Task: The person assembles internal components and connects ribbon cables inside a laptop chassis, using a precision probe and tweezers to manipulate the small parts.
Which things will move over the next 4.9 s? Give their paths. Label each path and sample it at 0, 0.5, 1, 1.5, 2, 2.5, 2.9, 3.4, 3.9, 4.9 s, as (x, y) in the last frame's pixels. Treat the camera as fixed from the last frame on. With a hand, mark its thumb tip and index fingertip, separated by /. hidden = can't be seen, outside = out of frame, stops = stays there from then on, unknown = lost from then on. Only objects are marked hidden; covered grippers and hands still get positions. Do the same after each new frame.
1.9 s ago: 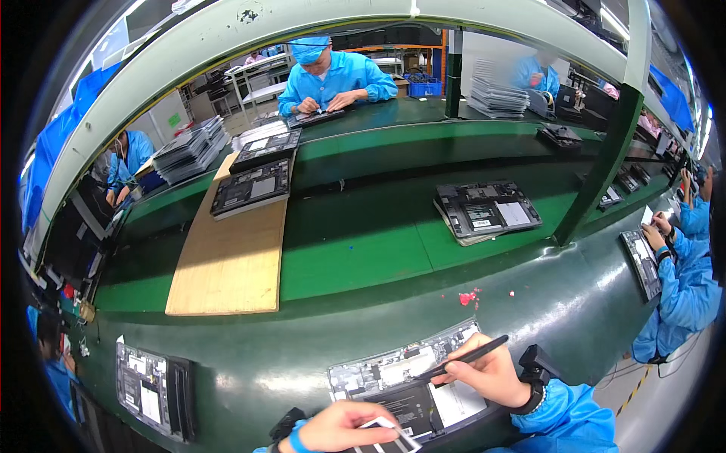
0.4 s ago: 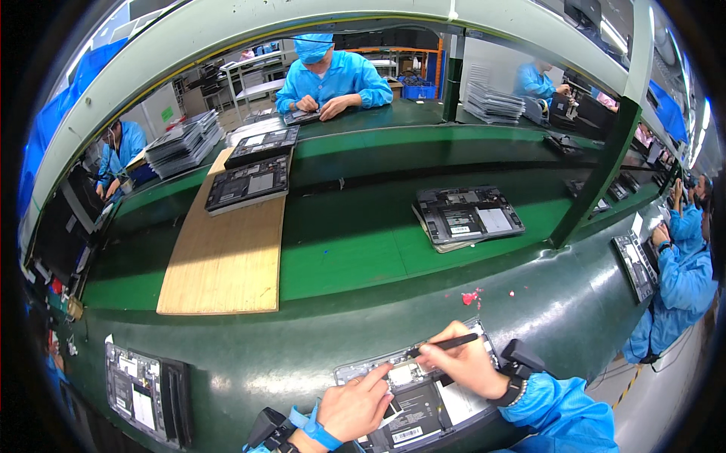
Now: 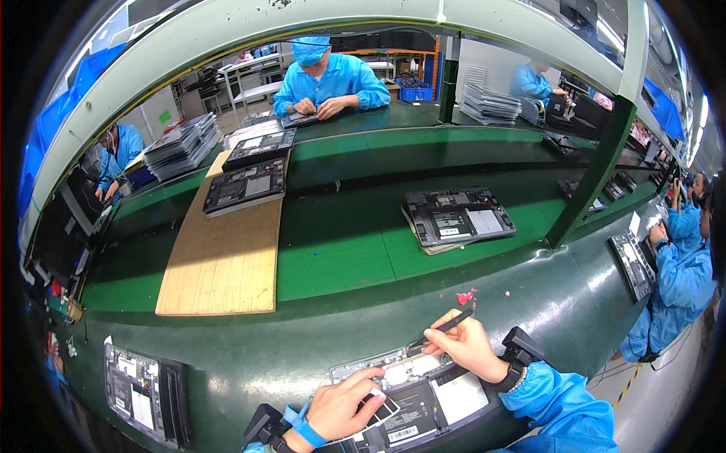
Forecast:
black tweezers: (445, 327) (445, 325) (488, 285) (518, 350) (526, 362) (335, 213) (323, 191) (461, 217) (512, 358) (469, 364)
sheet of black tape strips: (379, 410) (378, 408) (360, 412) (341, 440) (394, 446) (243, 388) (301, 343) (369, 303) (380, 339) (409, 425)
open laptop chassis: (413, 396) (413, 396) (413, 396) (420, 387) (434, 380) (277, 233) (249, 190) stops
open laptop chassis: (458, 216) (458, 216) (458, 216) (458, 216) (458, 216) (458, 216) (458, 216) (432, 225) (456, 384) (431, 379)
left hand: (383, 400)/(376, 396) (381, 399)/(373, 394) (367, 394)/(367, 392) (340, 441)/(344, 437) (383, 441)/(383, 422) (209, 357)/(221, 338) (292, 298)/(302, 299) (370, 259)/(374, 260) outside (427, 394)/(421, 389)
right hand: (429, 334)/(433, 331) (432, 328)/(434, 329) (482, 285)/(484, 284) (521, 358)/(521, 355) (513, 373)/(512, 361) (327, 221)/(326, 216) (319, 198)/(325, 206) (460, 225)/(464, 235) (516, 361)/(510, 350) (460, 374)/(451, 364)

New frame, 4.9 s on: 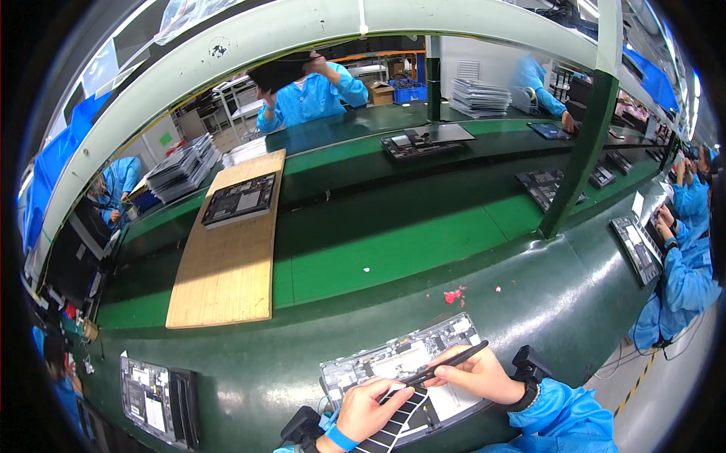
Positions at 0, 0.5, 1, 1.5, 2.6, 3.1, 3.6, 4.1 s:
black tweezers: (447, 364) (456, 367) (454, 369) (453, 361) (458, 370) (457, 371) (472, 306) (464, 301)
sheet of black tape strips: (392, 422) (393, 422) (393, 423) (392, 423) (393, 420) (392, 420) (407, 404) (417, 393)
left hand: (409, 393)/(404, 388) (411, 395)/(406, 392) (413, 397)/(408, 393) (411, 400)/(408, 394) (413, 394)/(411, 387) (415, 394)/(411, 388) (441, 378)/(436, 370) (446, 374)/(437, 368)
right hand: (438, 373)/(429, 364) (446, 376)/(439, 365) (444, 379)/(440, 370) (440, 368)/(450, 361) (448, 378)/(445, 370) (448, 379)/(447, 371) (463, 313)/(465, 311) (456, 312)/(457, 310)

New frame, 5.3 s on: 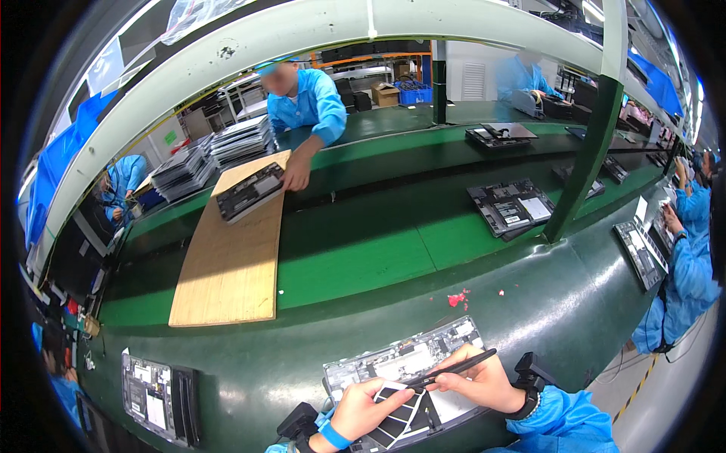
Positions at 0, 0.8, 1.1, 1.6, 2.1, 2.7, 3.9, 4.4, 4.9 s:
black tweezers: (454, 368) (446, 360) (419, 354) (423, 350) (416, 352) (439, 329) (448, 319) (477, 286) hidden
sheet of black tape strips: (392, 414) (366, 440) (349, 419) (346, 418) (351, 425) (354, 420) (359, 418) (363, 415) (341, 430)
left hand: (407, 394)/(405, 388) (374, 432)/(375, 426) (372, 399)/(367, 391) (376, 392)/(369, 385) (377, 396)/(369, 389) (376, 402)/(373, 396) (378, 401)/(371, 396) (374, 402)/(370, 396) (344, 428)/(345, 430)
right hand: (441, 381)/(442, 368) (436, 368)/(441, 359) (406, 359)/(416, 356) (408, 356)/(418, 349) (399, 358)/(410, 354) (424, 334)/(429, 331) (436, 318)/(438, 318) (467, 286)/(471, 287) (493, 358)/(492, 348)

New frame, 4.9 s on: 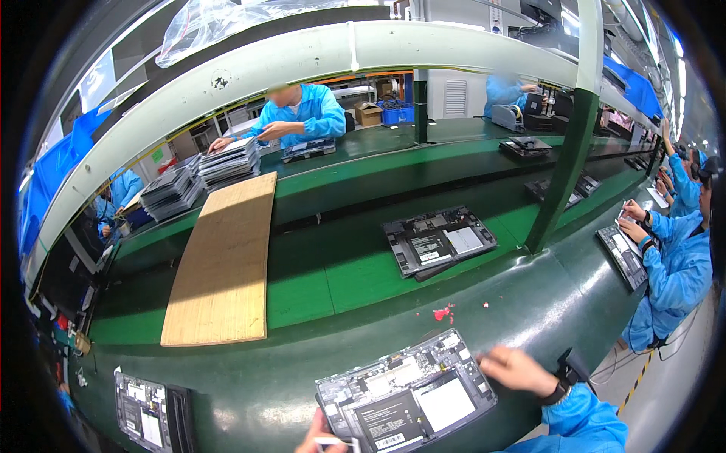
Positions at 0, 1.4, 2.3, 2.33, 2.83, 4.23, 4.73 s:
black tweezers: hidden (465, 229) (522, 343) (519, 344) (450, 388) (455, 371) (450, 370)
sheet of black tape strips: (338, 445) (382, 318) outside outside (387, 436) (388, 434) (393, 429)
open laptop chassis: (406, 396) (254, 239) stops
open laptop chassis: (439, 240) (416, 252) (411, 395) stops
left hand: (341, 443)/(342, 444) (376, 284)/(377, 283) outside outside/(169, 450) (407, 415)/(404, 403) (414, 415)/(410, 408) (413, 414)/(411, 406)
right hand: (483, 367)/(482, 359) (459, 237)/(461, 244) (507, 353)/(504, 363) (502, 357)/(500, 369) (438, 401)/(431, 386) (447, 377)/(448, 370) (439, 377)/(441, 372)

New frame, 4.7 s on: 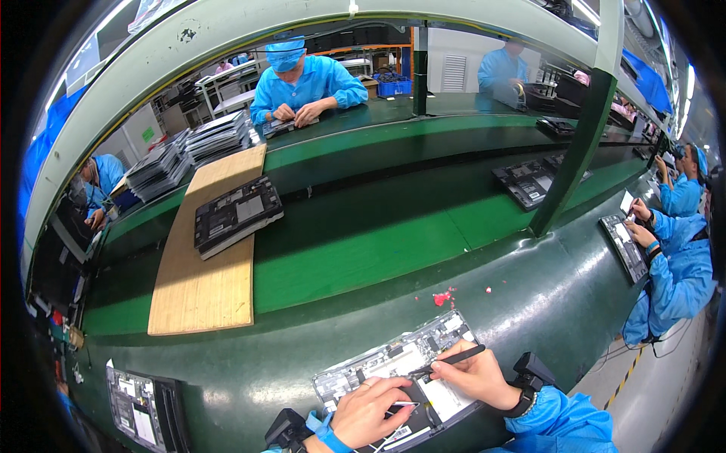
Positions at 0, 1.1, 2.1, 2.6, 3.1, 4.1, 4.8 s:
black tweezers: (449, 360) (459, 373) (462, 298) (454, 297) (482, 296) (452, 371) (434, 354)
sheet of black tape strips: (388, 424) (387, 426) (401, 406) (414, 394) (398, 407) (382, 430) (337, 436)
left hand: (409, 407)/(407, 399) (415, 400)/(409, 395) (437, 380)/(432, 374) (437, 380)/(431, 373) (433, 371)/(429, 362) (405, 410)/(400, 402) (353, 425)/(356, 419)
right hand: (437, 368)/(439, 362) (449, 383)/(439, 372) (454, 309)/(452, 308) (448, 309)/(447, 307) (466, 306)/(461, 301) (439, 391)/(427, 383) (423, 368)/(423, 358)

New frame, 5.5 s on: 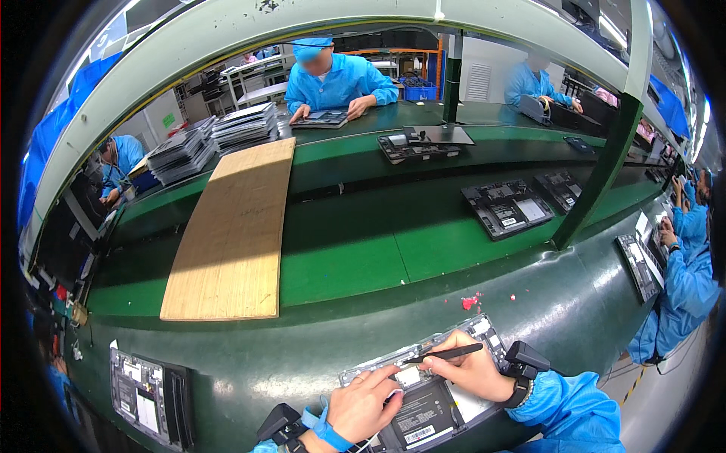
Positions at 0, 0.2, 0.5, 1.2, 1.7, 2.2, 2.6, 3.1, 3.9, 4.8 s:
black tweezers: (445, 353) (444, 353) (441, 353) (432, 355) (487, 336) (521, 371) hidden hidden (487, 319) (486, 376)
sheet of black tape strips: (365, 439) (368, 440) (365, 438) (373, 426) (352, 444) (367, 443) (239, 392) (370, 312) hidden (419, 423)
open laptop chassis: (425, 387) (425, 387) (425, 387) (425, 387) (425, 387) (431, 380) (299, 285) (301, 208) stops
open laptop chassis: (507, 208) (507, 208) (507, 208) (507, 208) (507, 208) (507, 208) (507, 208) (507, 208) (411, 353) (432, 385)
left hand: (399, 394)/(394, 391) (400, 396)/(396, 391) (401, 393)/(394, 389) (391, 397)/(388, 393) (396, 400)/(388, 394) (359, 438)/(363, 432) (222, 372)/(229, 359) (375, 265)/(381, 269) outside (432, 395)/(427, 385)
right hand: (429, 362)/(433, 355) (428, 361)/(434, 353) (426, 360)/(433, 354) (416, 362)/(423, 357) (470, 336)/(477, 330) (511, 378)/(514, 358) (356, 254)/(347, 260) (488, 193)/(487, 199) (477, 324)/(463, 325) (475, 390)/(466, 377)

